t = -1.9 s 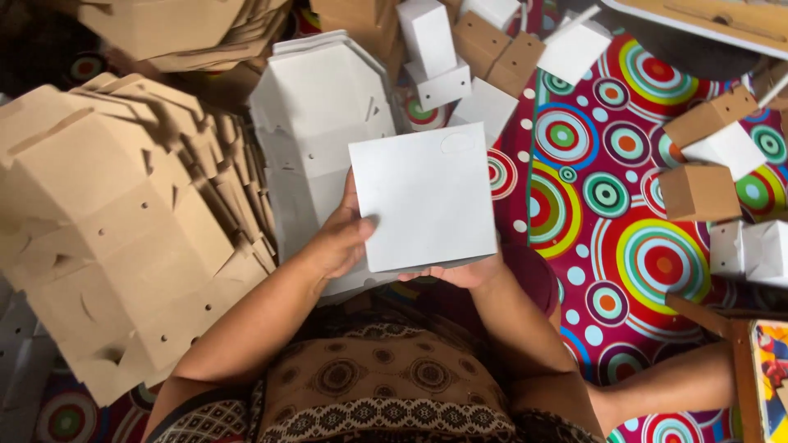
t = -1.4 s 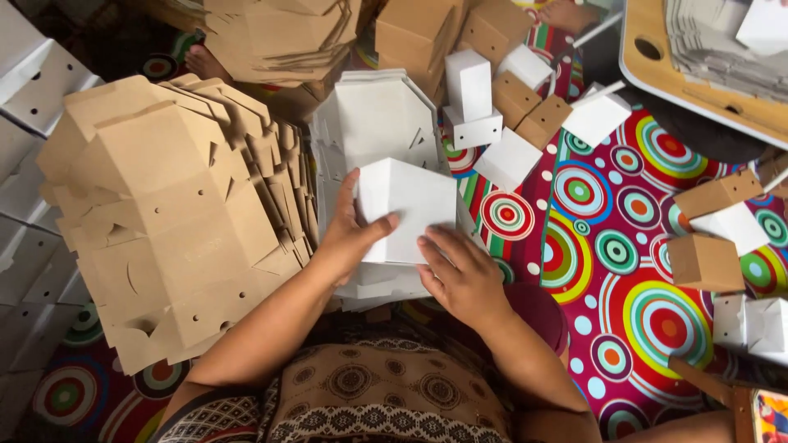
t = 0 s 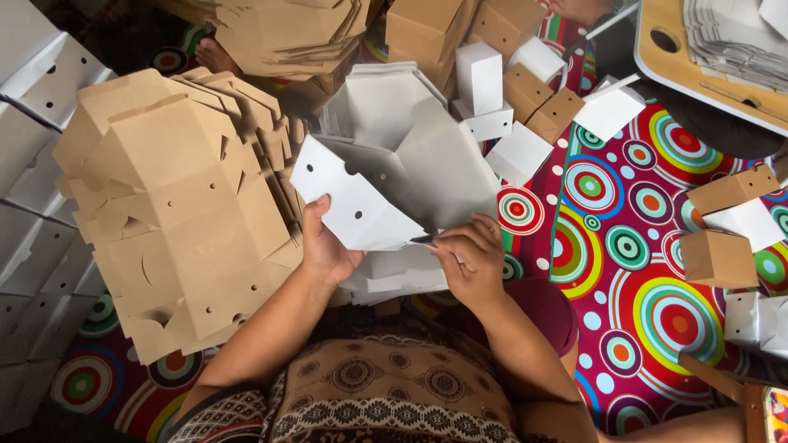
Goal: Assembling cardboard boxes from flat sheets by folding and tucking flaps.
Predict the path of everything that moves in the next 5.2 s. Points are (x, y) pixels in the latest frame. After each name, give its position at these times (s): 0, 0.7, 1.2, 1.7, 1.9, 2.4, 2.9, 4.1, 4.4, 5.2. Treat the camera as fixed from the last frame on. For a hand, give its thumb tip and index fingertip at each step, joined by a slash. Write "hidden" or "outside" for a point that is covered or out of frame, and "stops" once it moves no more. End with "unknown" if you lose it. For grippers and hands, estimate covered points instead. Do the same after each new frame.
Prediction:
white cardboard box: (394, 191) (399, 208) (358, 178) (395, 181) (387, 173) (392, 179) (406, 182) (374, 121) stops
white cardboard box: hidden hidden hidden hidden hidden hidden hidden (531, 223) (568, 202) (396, 223)
left hand: (320, 195)/(356, 190) (352, 222)/(382, 203) (403, 247)/(309, 183) (391, 226)/(402, 202) (380, 217)/(381, 210) (382, 209)/(376, 210) (388, 189)/(384, 190) (403, 267)/(407, 223) (397, 293)/(402, 235) (394, 259)/(360, 168)
right hand: (427, 244)/(433, 245) (409, 255)/(427, 235) (430, 244)/(442, 205) (403, 216)/(401, 222) (402, 221)/(408, 228) (439, 214)/(450, 206) (430, 241)/(444, 213) (519, 207)/(556, 187) (562, 222)/(598, 219) (431, 265)/(427, 223)

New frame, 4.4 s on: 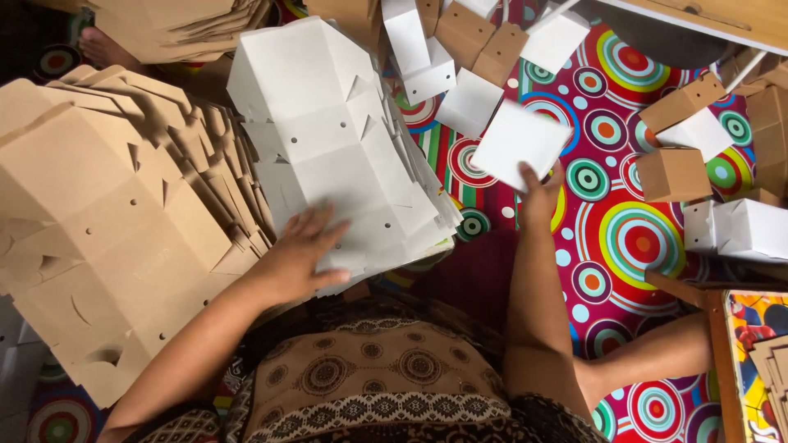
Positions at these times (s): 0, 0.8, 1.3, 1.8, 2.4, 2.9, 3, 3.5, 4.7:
white cardboard box: (521, 145) (330, 212) (346, 203) (332, 197) (346, 178) (333, 181) (322, 174) (317, 169) (307, 160)
left hand: (354, 281)/(349, 218) (338, 250)/(281, 157) (361, 251)/(323, 191) (293, 194)/(282, 170) (262, 189)/(296, 184) (244, 192)/(284, 186) (232, 191)/(276, 183) (254, 209)/(285, 187) (368, 251)/(293, 210)
right hand: (518, 168)/(553, 157) (374, 251)/(361, 206) (400, 216)/(386, 204) (381, 235)/(387, 222) (378, 222)/(386, 219) (369, 225)/(380, 225) (386, 213)/(396, 213) (358, 236)/(376, 240) (332, 201)/(337, 190)

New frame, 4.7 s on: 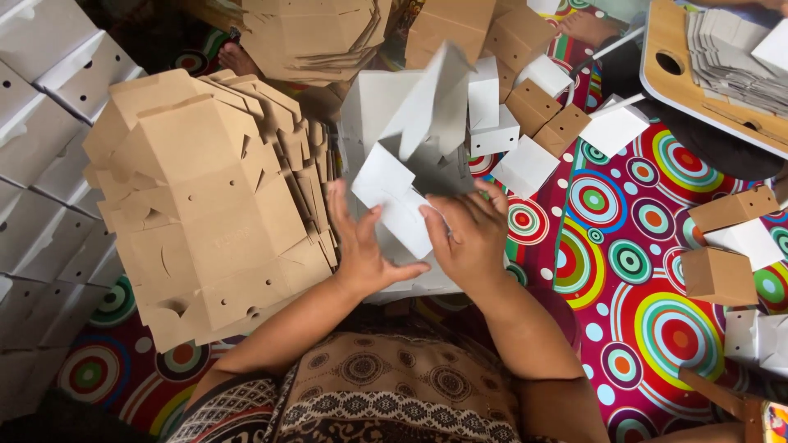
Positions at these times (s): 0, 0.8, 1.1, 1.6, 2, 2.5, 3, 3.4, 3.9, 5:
white cardboard box: (406, 172) (402, 177) (397, 176) (395, 172) (407, 177) (424, 133) stops
white cardboard box: (484, 91) (484, 91) (484, 91) (484, 91) (484, 91) (509, 74) (518, 71) (508, 161) (445, 215) (401, 216)
left hand: (430, 265)/(382, 210) (384, 206)/(392, 211) (362, 173)/(365, 174) (353, 144)/(355, 130) (355, 126)/(352, 106) (365, 130)/(361, 108) (419, 270)/(428, 232) (426, 202)/(424, 163) (412, 221)/(410, 178) (366, 234)/(392, 211)
right hand: (420, 210)/(427, 202) (457, 221)/(454, 218) (438, 236)/(434, 233) (371, 290)/(365, 281) (487, 196)/(485, 185) (487, 120)/(518, 89) (515, 92)/(532, 70) (562, 178)/(546, 159) (487, 213)/(496, 182) (436, 246)/(459, 216)

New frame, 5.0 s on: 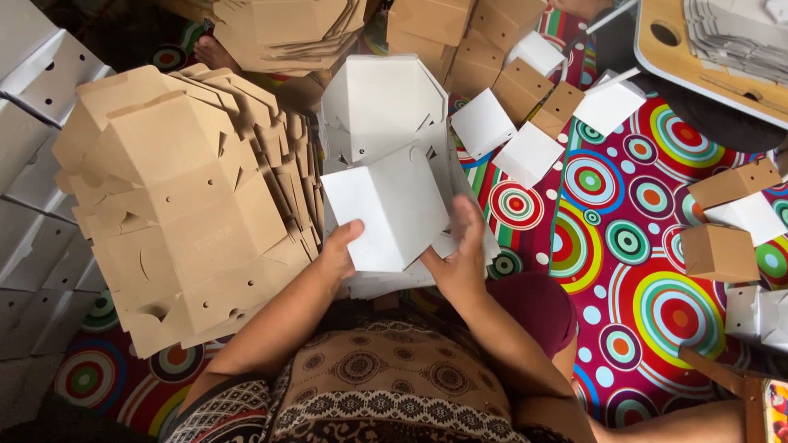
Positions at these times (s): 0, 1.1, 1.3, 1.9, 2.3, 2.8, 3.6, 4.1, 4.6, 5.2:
white cardboard box: (388, 209) (414, 214) (391, 215) (410, 240) (376, 335) (372, 347) (387, 335) (413, 252) (405, 239) (392, 210)
left hand: (355, 229)/(381, 204) (370, 245)/(395, 221) (372, 252)/(393, 223) (315, 236)/(368, 166) (305, 296)/(368, 249) (297, 275)/(372, 238) (313, 222)/(370, 201) (316, 228)/(361, 187) (334, 219)/(377, 220) (315, 211)/(366, 200)
right hand: (425, 237)/(446, 205) (474, 186)/(489, 170) (441, 208)/(443, 196) (467, 212)/(462, 201) (433, 324)/(430, 289) (429, 316)/(413, 295) (463, 277)/(449, 278) (508, 204)/(505, 183) (483, 188)/(480, 169) (445, 223)/(450, 222)

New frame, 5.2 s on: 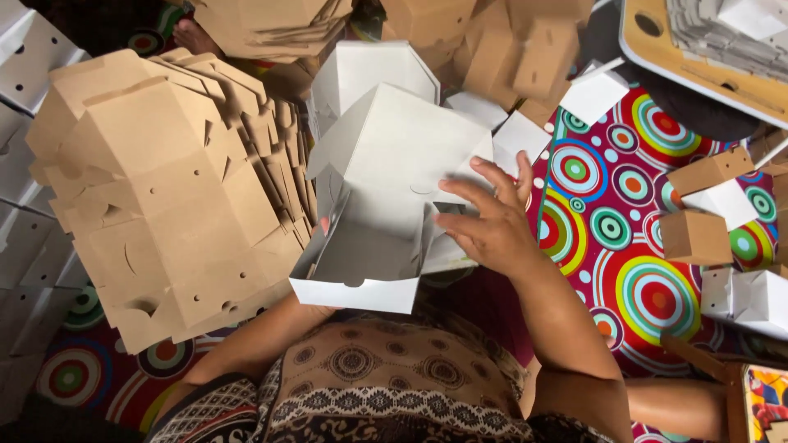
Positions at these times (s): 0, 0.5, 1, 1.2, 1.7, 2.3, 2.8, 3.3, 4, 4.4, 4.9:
white cardboard box: (382, 209) (382, 218) (301, 189) (313, 188) (342, 155) (384, 140) (370, 112) stops
brown cardboard box: hidden (485, 180) (485, 180) (485, 180) (485, 180) (485, 180) (485, 166) (534, 173) (386, 212) (374, 208) (419, 193)
left hand: (301, 210)/(353, 199) (285, 219)/(339, 192) (298, 238)/(333, 191) (333, 237)/(351, 205) (316, 170)/(347, 157) (316, 140)/(307, 124) (326, 144)/(268, 108) (360, 198)/(336, 145) (350, 248)/(384, 213) (350, 226)/(378, 215) (349, 205)/(397, 233)
right hand: (435, 221)/(439, 220) (419, 256)/(419, 249) (421, 264)/(433, 221) (391, 255)/(404, 245) (420, 271)/(427, 274) (414, 228)/(408, 220) (480, 197)/(510, 172) (542, 208)/(591, 197) (443, 231)/(412, 220) (420, 247)/(417, 232) (492, 203)/(490, 202)

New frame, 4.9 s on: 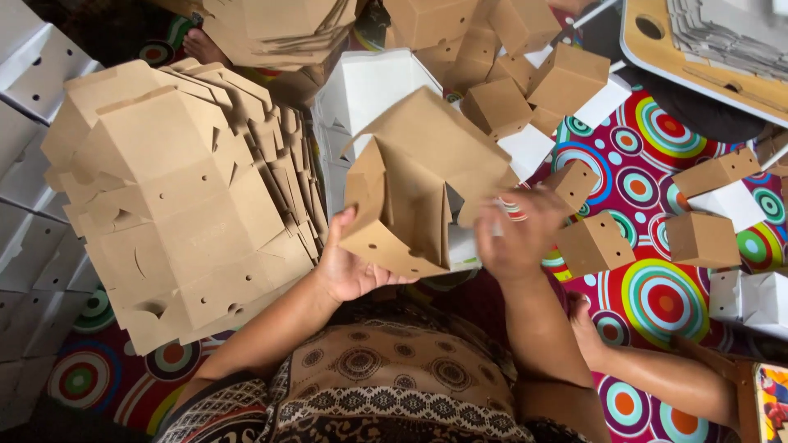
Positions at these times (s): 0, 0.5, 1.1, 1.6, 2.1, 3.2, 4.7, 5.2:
brown cardboard box: (419, 185) (435, 174) (275, 168) (232, 193) (204, 177) (203, 200) (247, 184) (244, 194)
left hand: (352, 199)/(398, 228) (343, 221)/(410, 234) (338, 253)/(353, 210) (367, 258)/(358, 232) (325, 247)/(325, 206) (113, 189)/(101, 186) (196, 224)/(144, 200) (308, 309)/(301, 244)
right hand: (492, 200)/(490, 199) (492, 201)/(488, 193) (457, 228)/(467, 212) (362, 239)/(375, 221) (359, 233)/(366, 238) (237, 352)/(213, 351) (302, 214)/(307, 164) (588, 237)/(633, 215)

